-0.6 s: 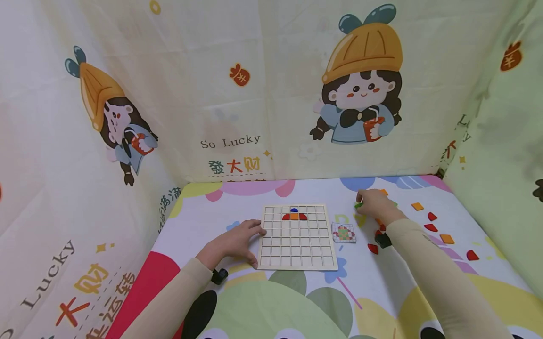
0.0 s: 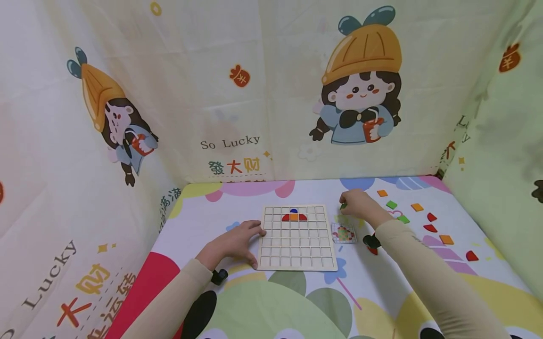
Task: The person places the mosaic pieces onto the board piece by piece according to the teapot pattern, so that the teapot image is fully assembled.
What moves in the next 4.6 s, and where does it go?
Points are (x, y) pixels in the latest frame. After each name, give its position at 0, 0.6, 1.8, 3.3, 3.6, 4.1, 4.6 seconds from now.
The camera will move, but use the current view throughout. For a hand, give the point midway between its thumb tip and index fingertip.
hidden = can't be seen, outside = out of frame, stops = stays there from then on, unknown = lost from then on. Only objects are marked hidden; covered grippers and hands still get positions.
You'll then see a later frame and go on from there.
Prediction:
green square tile: (344, 206) (326, 209) (295, 214) (286, 225) stops
right hand: (344, 208) (325, 212) (292, 219) (283, 224) (286, 224) (302, 217) (328, 210)

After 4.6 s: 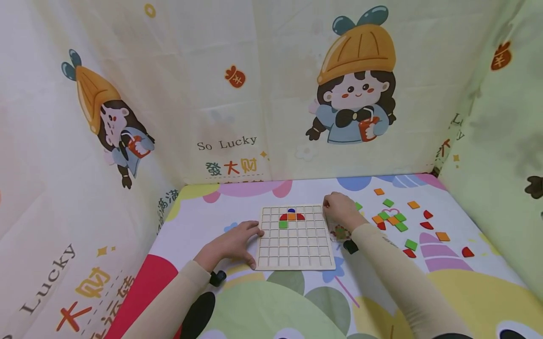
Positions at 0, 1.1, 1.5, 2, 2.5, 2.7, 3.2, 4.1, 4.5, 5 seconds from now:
green square tile: (358, 205) (355, 203) (348, 201) (332, 201) (316, 207) (311, 211) (300, 214) (290, 224) stops
right hand: (326, 209) (357, 207) (349, 205) (330, 205) (312, 211) (307, 215) (296, 217) (288, 226) (288, 226) (294, 222)

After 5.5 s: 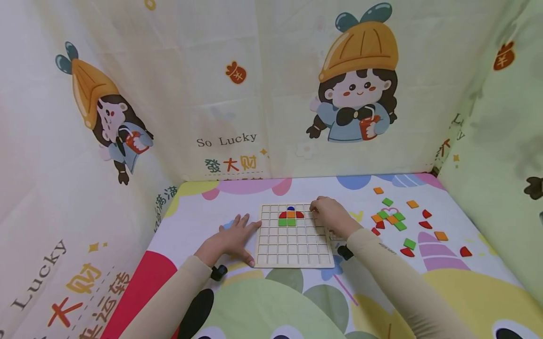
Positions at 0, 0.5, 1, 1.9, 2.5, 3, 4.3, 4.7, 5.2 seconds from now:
green square tile: (383, 214) (383, 214) (383, 214) (384, 214) (368, 207) (350, 206) (309, 214) (300, 218) (300, 221)
right hand: (312, 214) (340, 210) (371, 213) (387, 218) (369, 212) (350, 211) (307, 218) (300, 221) (300, 222)

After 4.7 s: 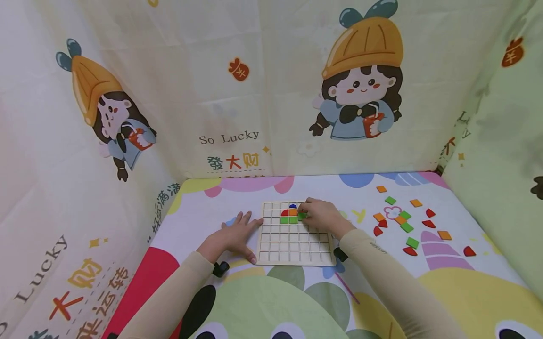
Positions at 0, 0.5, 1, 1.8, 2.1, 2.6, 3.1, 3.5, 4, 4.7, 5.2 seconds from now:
red quarter-circle tile: (378, 231) (378, 231) (378, 231) (378, 231) (378, 231) (378, 231) (380, 234) (379, 228) (361, 221) (331, 216) (314, 215)
right hand: (302, 219) (302, 220) (303, 222) (327, 214) (342, 216) (366, 226) (381, 239) (382, 234) (363, 224) (334, 216) (316, 215)

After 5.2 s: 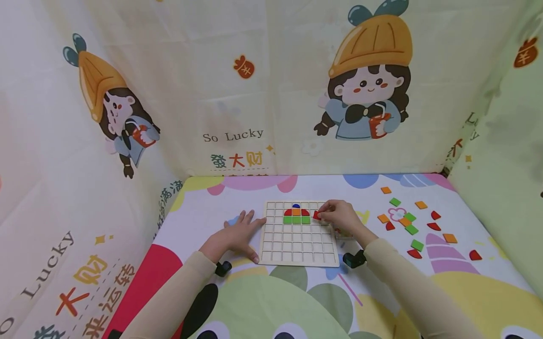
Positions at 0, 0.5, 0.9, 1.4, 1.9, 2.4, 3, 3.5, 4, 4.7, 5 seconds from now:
orange square tile: (384, 218) (384, 218) (384, 218) (384, 218) (384, 218) (384, 218) (384, 218) (383, 218) (383, 217) (377, 214) (367, 214)
right hand: (320, 216) (316, 219) (314, 221) (312, 222) (315, 219) (321, 216) (345, 213) (371, 216) (384, 222) (377, 218) (367, 216)

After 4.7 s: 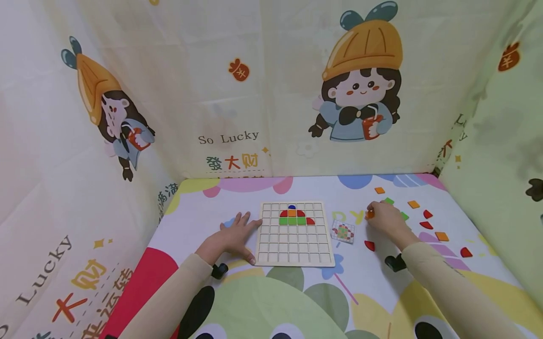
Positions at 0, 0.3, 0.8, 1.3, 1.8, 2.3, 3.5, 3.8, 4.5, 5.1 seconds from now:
orange square tile: (371, 214) (362, 214) (348, 212) (333, 212) (316, 214) (294, 220) (283, 228) stops
right hand: (371, 218) (362, 216) (346, 216) (331, 216) (314, 218) (292, 223) (280, 231) (281, 230) (289, 228) (318, 228)

